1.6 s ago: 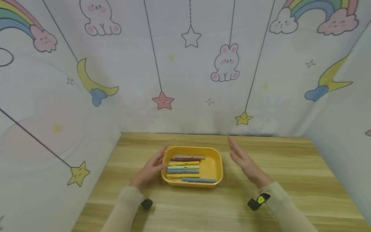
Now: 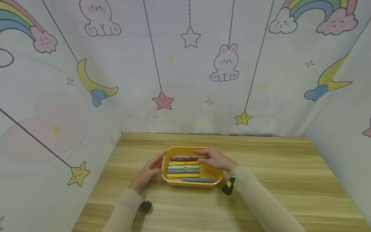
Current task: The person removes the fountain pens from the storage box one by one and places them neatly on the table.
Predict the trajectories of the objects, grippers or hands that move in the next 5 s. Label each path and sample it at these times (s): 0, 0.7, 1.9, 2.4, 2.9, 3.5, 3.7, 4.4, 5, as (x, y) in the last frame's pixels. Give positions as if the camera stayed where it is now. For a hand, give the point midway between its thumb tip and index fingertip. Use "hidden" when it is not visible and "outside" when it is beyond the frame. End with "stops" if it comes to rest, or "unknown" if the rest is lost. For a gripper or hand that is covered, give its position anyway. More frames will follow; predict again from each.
pale pink fountain pen: (190, 157) (190, 157) (189, 158) (191, 159) (196, 158) (197, 158) (197, 158) (199, 156) (204, 151)
right hand: (192, 155) (192, 157) (193, 161) (197, 161) (198, 158) (197, 159) (197, 158) (199, 152) (205, 148)

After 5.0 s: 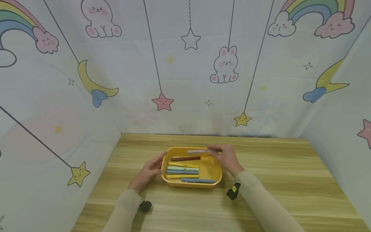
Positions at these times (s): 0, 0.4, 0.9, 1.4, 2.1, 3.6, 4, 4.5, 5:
pale pink fountain pen: (204, 151) (212, 150) (224, 147) (236, 149) (238, 154) stops
right hand: (204, 149) (212, 148) (225, 146) (235, 147) (238, 152) (239, 150) (234, 146) (221, 144) (210, 143)

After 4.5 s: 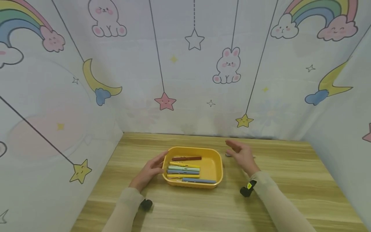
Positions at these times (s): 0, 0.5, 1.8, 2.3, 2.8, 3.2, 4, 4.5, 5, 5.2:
right hand: (222, 144) (212, 144) (196, 151) (194, 153) (193, 155) (192, 156) stops

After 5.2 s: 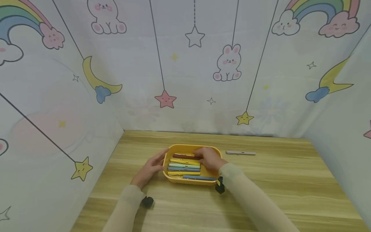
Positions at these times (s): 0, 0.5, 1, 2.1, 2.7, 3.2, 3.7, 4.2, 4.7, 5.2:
dark red fountain pen: (188, 157) (188, 158) (188, 159) (188, 157) (191, 153) (194, 150) (199, 148) (206, 146) (217, 145) (230, 146)
right hand: (192, 156) (192, 158) (191, 158) (191, 155) (194, 152) (197, 151) (202, 148) (209, 146) (220, 145) (233, 145)

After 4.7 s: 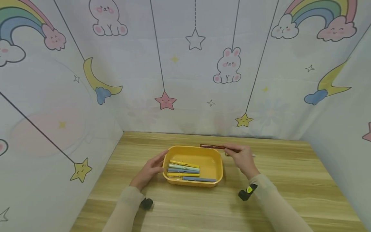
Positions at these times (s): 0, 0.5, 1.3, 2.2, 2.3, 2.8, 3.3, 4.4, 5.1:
dark red fountain pen: (217, 147) (229, 148) (239, 158) (241, 162) (241, 162) stops
right hand: (220, 146) (232, 147) (241, 157) (242, 161) (242, 161) (243, 160) (243, 159) (234, 155) (217, 149)

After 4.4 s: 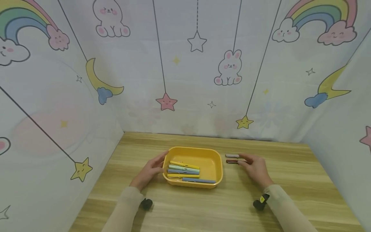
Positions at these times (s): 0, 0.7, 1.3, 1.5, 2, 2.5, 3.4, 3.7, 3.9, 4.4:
right hand: (234, 157) (218, 150) (203, 149) (199, 149) (192, 152) (188, 155) (189, 162) stops

